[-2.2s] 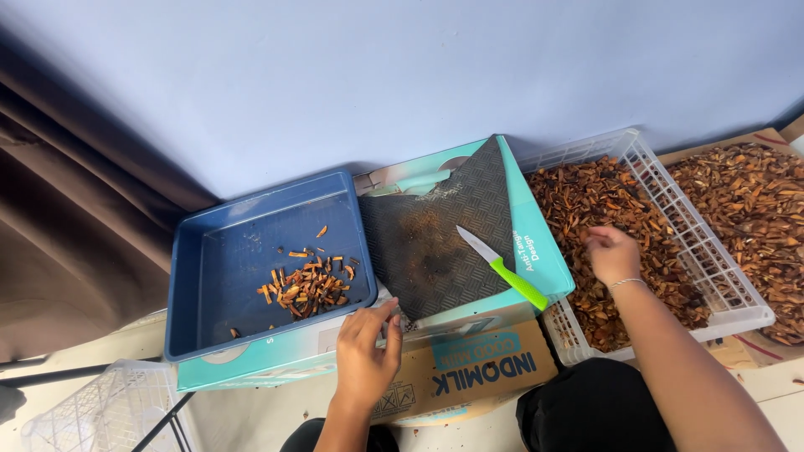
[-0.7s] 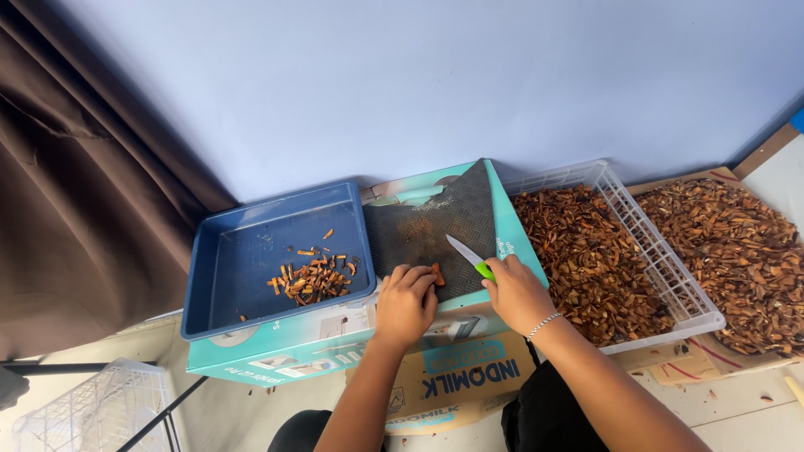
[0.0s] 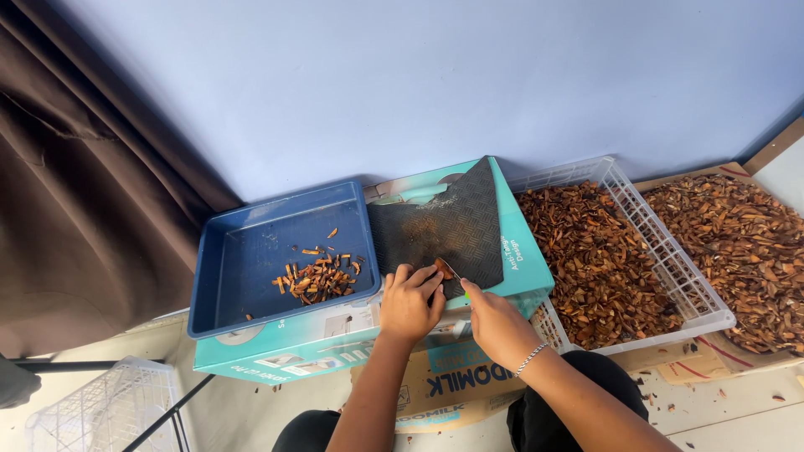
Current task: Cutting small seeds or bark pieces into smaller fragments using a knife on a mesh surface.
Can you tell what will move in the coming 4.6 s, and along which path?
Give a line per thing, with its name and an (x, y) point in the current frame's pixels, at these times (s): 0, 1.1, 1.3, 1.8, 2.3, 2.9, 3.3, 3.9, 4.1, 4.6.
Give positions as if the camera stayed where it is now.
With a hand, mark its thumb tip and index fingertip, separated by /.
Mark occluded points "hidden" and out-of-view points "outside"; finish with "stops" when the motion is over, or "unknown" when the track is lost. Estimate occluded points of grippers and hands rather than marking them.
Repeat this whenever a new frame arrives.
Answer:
green-handled knife: (460, 280) (448, 273) (449, 273) (461, 285) (460, 285) (449, 279) (443, 274) (442, 272) (447, 273) (454, 284)
right hand: (475, 305)/(464, 284) (476, 297)/(449, 269) (477, 300)/(452, 270) (485, 309)/(467, 286) (474, 299)/(461, 285) (473, 306)/(456, 279) (471, 298)/(449, 275) (469, 298)/(446, 271) (474, 300)/(452, 272) (473, 302)/(462, 273)

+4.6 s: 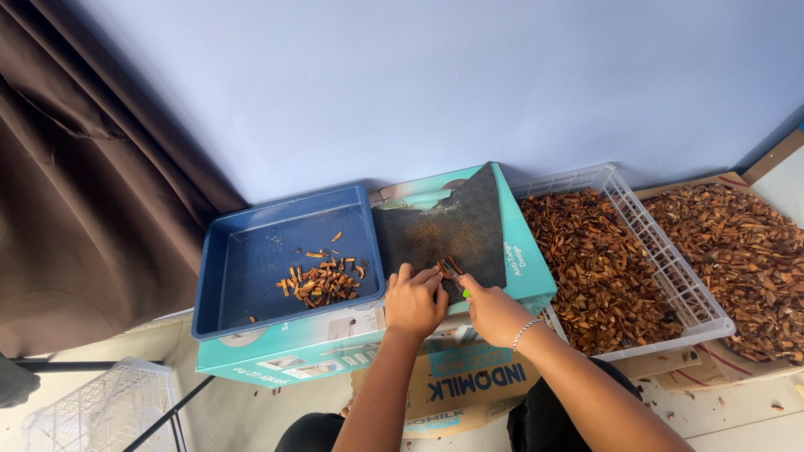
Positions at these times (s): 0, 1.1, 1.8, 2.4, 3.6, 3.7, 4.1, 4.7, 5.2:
green-handled knife: (461, 284) (453, 273) (468, 282) (468, 281) (489, 275) (486, 273) (486, 248) (479, 263) (479, 263)
right hand: (477, 303)/(466, 274) (474, 299)/(455, 278) (476, 301)/(466, 278) (484, 304)/(472, 289) (504, 291)/(489, 276) (500, 290)/(486, 275) (498, 276)/(489, 253) (517, 272)/(520, 252) (515, 273)/(518, 254)

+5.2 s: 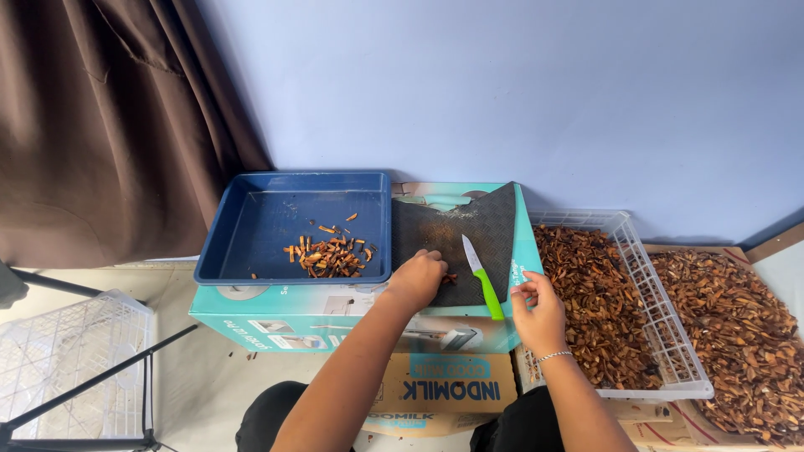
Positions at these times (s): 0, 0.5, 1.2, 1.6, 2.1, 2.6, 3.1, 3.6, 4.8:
orange-brown bark piece: (450, 277) (436, 262) (413, 239) (317, 241) hidden hidden hidden hidden hidden
left hand: (440, 274)/(440, 276) (439, 277)/(444, 279) (403, 244)/(409, 242) (311, 244)/(314, 241) (359, 271)/(367, 250) (406, 300)/(413, 284) (415, 302)/(413, 286) stops
right hand: (516, 292)/(523, 275) (515, 293)/(520, 277) (516, 295)/(521, 281) (516, 296)/(522, 284) (605, 292)/(610, 283) (575, 325)/(578, 308) (543, 317)/(539, 292) (564, 329)/(564, 319) (591, 327)/(589, 320)

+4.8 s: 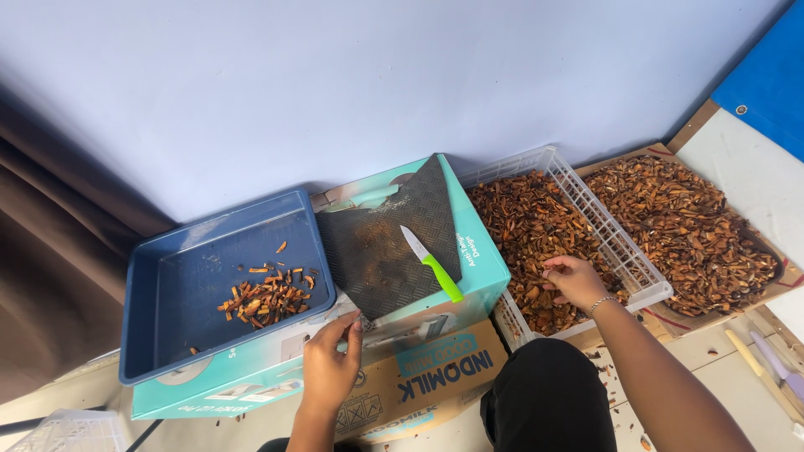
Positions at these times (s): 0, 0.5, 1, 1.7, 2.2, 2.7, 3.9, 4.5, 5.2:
green-handled knife: (430, 261) (430, 261) (430, 261) (430, 261) (430, 261) (436, 263) (416, 292) stops
small brown bark piece: hidden hidden hidden hidden (411, 283) (392, 281) stops
left hand: (358, 329)/(356, 315) (358, 328)/(358, 314) (358, 331)/(358, 317) (390, 331)/(389, 330) (408, 287)/(409, 275) (386, 290)/(392, 277) (395, 288)/(394, 286) stops
right hand: (547, 275)/(544, 268) (549, 291)/(549, 274) (540, 297)/(529, 284) (505, 266)/(498, 257) (430, 282)/(420, 278) (445, 284)/(449, 265) (425, 311)/(436, 313) stops

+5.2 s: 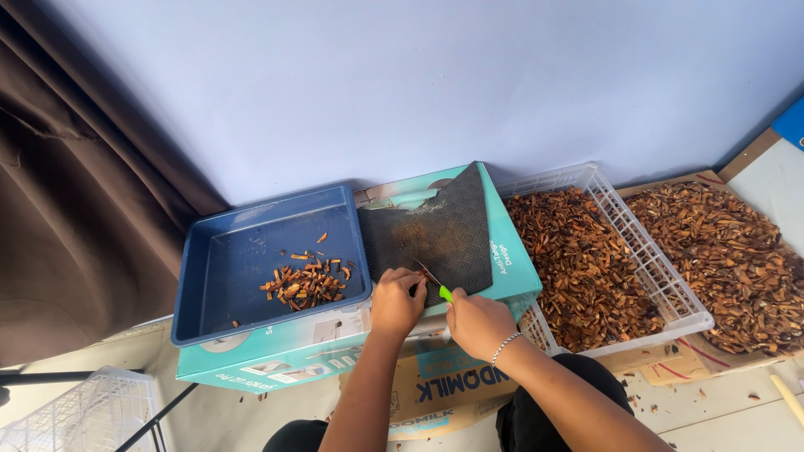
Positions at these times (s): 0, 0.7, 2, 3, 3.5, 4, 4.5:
green-handled knife: (442, 289) (442, 286) (459, 249) stops
left hand: (422, 283)/(423, 281) (422, 283)/(422, 282) (330, 272)/(328, 270) (335, 293)/(326, 271) (339, 285)/(333, 263) (341, 284)/(335, 264) (340, 291)/(334, 270)
right hand: (452, 302)/(461, 308) (452, 298)/(460, 304) (489, 267)/(496, 263) (556, 274)/(554, 267) (514, 247)/(515, 252) (549, 263)/(548, 257) (556, 264)/(558, 271)

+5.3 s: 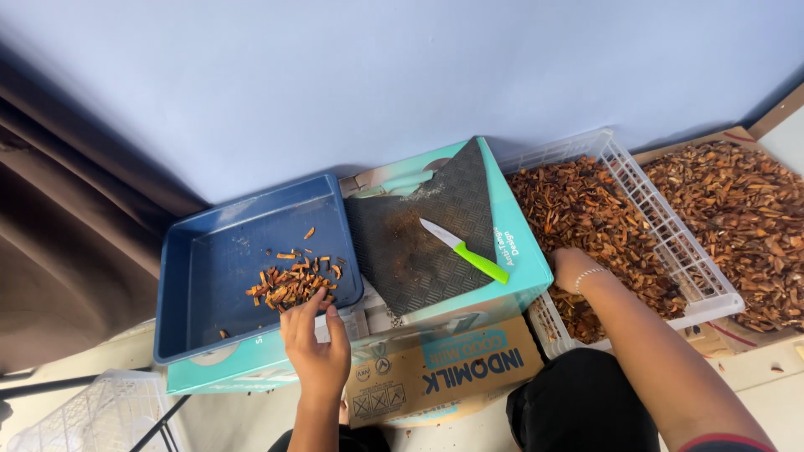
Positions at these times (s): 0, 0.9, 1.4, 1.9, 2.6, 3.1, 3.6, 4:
green-handled knife: (461, 249) (461, 249) (461, 249) (461, 249) (461, 249) (461, 249) (463, 257) (461, 269)
dark brown bark pieces: hidden (606, 278) (594, 275) (453, 288) (553, 248) (493, 278) (450, 279) (422, 280)
left hand: (331, 313)/(324, 290) (339, 336)/(333, 313) (393, 334)/(402, 315) (452, 303)/(451, 287) (525, 288)/(522, 281) (488, 295)/(492, 274) (426, 286)/(417, 292) (420, 285)/(416, 277)
right hand: (564, 275)/(558, 274) (615, 286)/(604, 266) (605, 284)/(589, 254) (462, 289)/(447, 259) (566, 255)/(567, 235) (500, 281)/(495, 252) (478, 275)/(479, 254) (483, 288)/(474, 275)

